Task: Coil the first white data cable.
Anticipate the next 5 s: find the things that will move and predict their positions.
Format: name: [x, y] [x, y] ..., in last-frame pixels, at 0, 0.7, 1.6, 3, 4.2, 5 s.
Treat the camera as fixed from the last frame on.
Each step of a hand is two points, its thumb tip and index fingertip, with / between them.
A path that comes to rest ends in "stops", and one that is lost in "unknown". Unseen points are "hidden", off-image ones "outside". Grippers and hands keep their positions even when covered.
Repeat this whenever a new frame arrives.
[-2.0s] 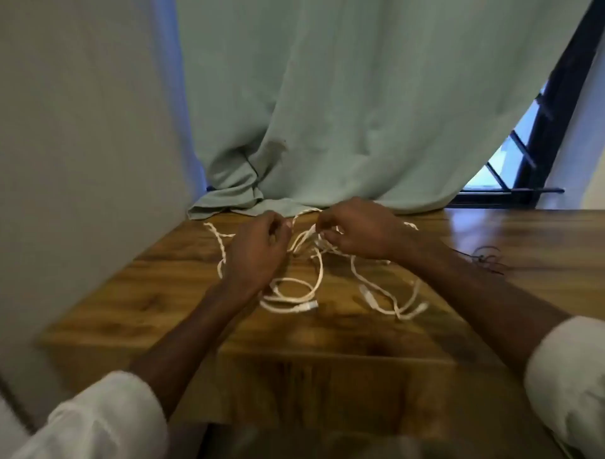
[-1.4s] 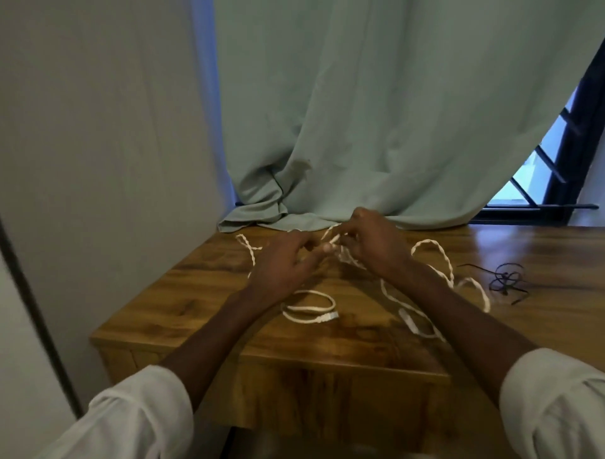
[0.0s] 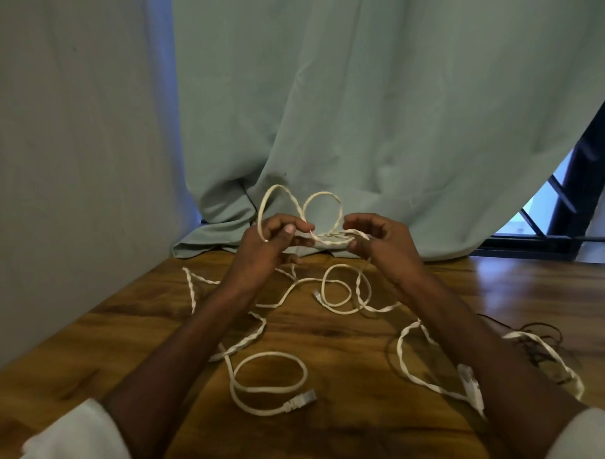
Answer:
white twisted data cable: [364, 260] [370, 261] [337, 276] [318, 254] [335, 258] [342, 241]
left hand: [291, 226]/[305, 229] [307, 198]/[313, 217] [262, 186]/[288, 188] [284, 203]/[305, 202] [320, 216]/[317, 235] [300, 205]/[308, 221]
right hand: [350, 246]/[347, 223] [360, 221]/[349, 210] [323, 257]/[313, 257] [311, 265]/[318, 267] [334, 224]/[327, 226] [337, 233]/[331, 246]

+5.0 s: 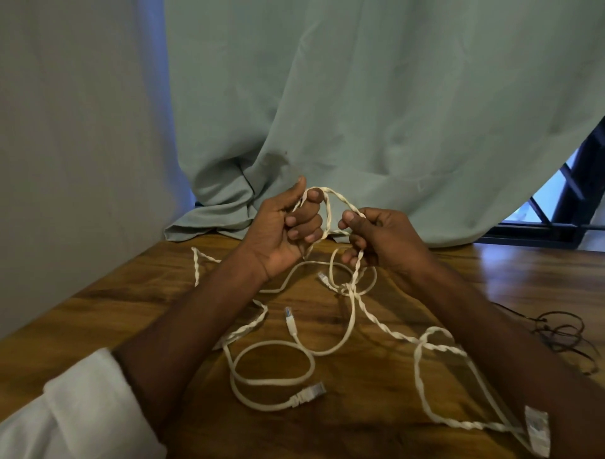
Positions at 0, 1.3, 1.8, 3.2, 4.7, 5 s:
white twisted data cable: [352, 222] [318, 262] [331, 227] [334, 214] [336, 254] [343, 256]
left hand: [306, 183]/[315, 200] [307, 190]/[321, 207] [327, 191]/[333, 233] [309, 191]/[331, 203] [309, 178]/[329, 193] [328, 203]/[321, 217]
right hand: [345, 215]/[339, 228] [314, 268]/[301, 282] [343, 206]/[337, 216] [335, 230]/[326, 227] [319, 269]/[306, 263] [333, 240]/[310, 262]

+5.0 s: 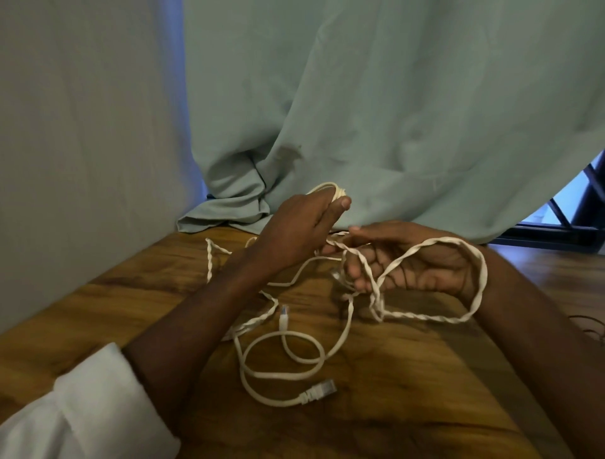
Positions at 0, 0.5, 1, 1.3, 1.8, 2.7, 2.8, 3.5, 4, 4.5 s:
white twisted data cable: [357, 251] [360, 222] [349, 227] [348, 211] [342, 209] [350, 206] [349, 203] [284, 174] [314, 192] [365, 206]
left hand: [343, 197]/[335, 211] [354, 204]/[350, 244] [360, 213]/[349, 243] [328, 167]/[351, 207] [318, 168]/[355, 196] [327, 167]/[356, 198] [325, 167]/[353, 198] [261, 155]/[273, 163] [293, 136]/[316, 153] [358, 185]/[350, 222]
right hand: [349, 234]/[324, 256] [420, 215]/[410, 216] [374, 196]/[365, 192] [358, 206]/[361, 197] [357, 201]/[356, 193] [354, 219]/[356, 189] [352, 224]/[354, 188] [375, 211]/[365, 216] [331, 260]/[334, 266] [385, 212]/[364, 212]

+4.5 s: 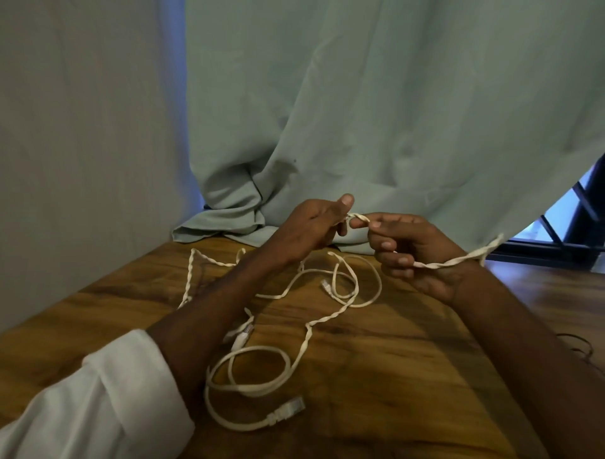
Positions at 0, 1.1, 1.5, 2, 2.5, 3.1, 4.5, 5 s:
white twisted data cable: [354, 221] [330, 215] [318, 200] [292, 194] [307, 208] [343, 229] [351, 244] [354, 233]
left hand: [348, 200]/[340, 235] [326, 186]/[329, 215] [303, 180]/[313, 192] [267, 171]/[274, 187] [292, 178]/[314, 188] [349, 199]/[349, 242] [350, 210]/[360, 237] [345, 208]/[354, 217]
right hand: [373, 227]/[353, 226] [376, 205]/[365, 212] [370, 234]/[360, 232] [360, 247]/[349, 242] [332, 271]/[320, 269] [381, 203]/[363, 202] [358, 242]/[346, 224] [365, 228]/[354, 213]

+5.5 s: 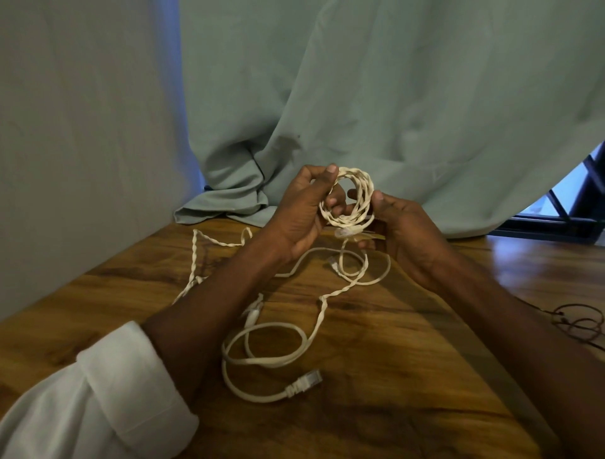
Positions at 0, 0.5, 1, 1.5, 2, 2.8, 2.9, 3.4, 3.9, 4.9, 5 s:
white twisted data cable: [348, 200] [352, 202] [341, 199] [337, 202] [359, 213] [353, 214] [351, 216] [356, 224] [354, 224] [363, 222] [368, 213]
left hand: [334, 171]/[335, 180] [335, 171]/[339, 182] [323, 168]/[327, 185] [324, 176]/[326, 189] [359, 187]/[362, 196] [339, 200]/[351, 184] [343, 194]/[352, 196] [349, 203]/[352, 203] [348, 201]/[348, 197] [358, 201]/[356, 218] [366, 193]/[363, 215]
right hand: [374, 193]/[349, 202] [371, 202]/[356, 195] [342, 232]/[346, 213] [359, 205]/[356, 211] [371, 200]/[355, 207] [370, 207]/[359, 188] [367, 202]/[357, 192] [371, 194]/[369, 207] [370, 191]/[358, 201] [375, 207]/[363, 211] [380, 200]/[369, 207]

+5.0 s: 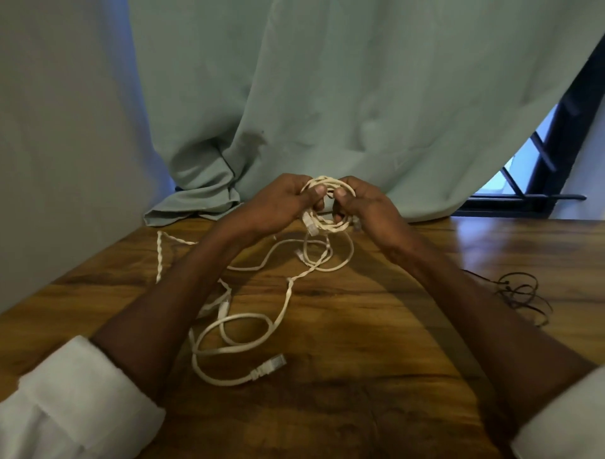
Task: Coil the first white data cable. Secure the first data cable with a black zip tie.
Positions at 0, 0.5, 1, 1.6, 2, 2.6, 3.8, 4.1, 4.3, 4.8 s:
white twisted data cable: [328, 203] [391, 191] [424, 235] [422, 232] [371, 177] [269, 180] [295, 191] [295, 186] [294, 187] [295, 194]
black zip tie: hidden hidden [483, 276] [477, 274] [437, 200] [297, 189] [293, 198] [285, 189] [284, 183] [287, 203]
left hand: [323, 185]/[323, 205] [379, 163]/[390, 185] [418, 201]/[418, 233] [416, 198]/[417, 233] [347, 146]/[359, 170] [247, 158]/[262, 184] [282, 176]/[289, 208] [280, 171]/[296, 202] [278, 169]/[294, 203] [281, 173]/[289, 193]
right hand: [338, 191]/[329, 198] [397, 172]/[390, 187] [457, 172]/[449, 179] [484, 272]/[496, 269] [442, 202]/[440, 202] [297, 204]/[294, 201] [295, 200]/[289, 198] [291, 194]/[285, 192] [291, 186]/[285, 191] [290, 193]/[290, 195]

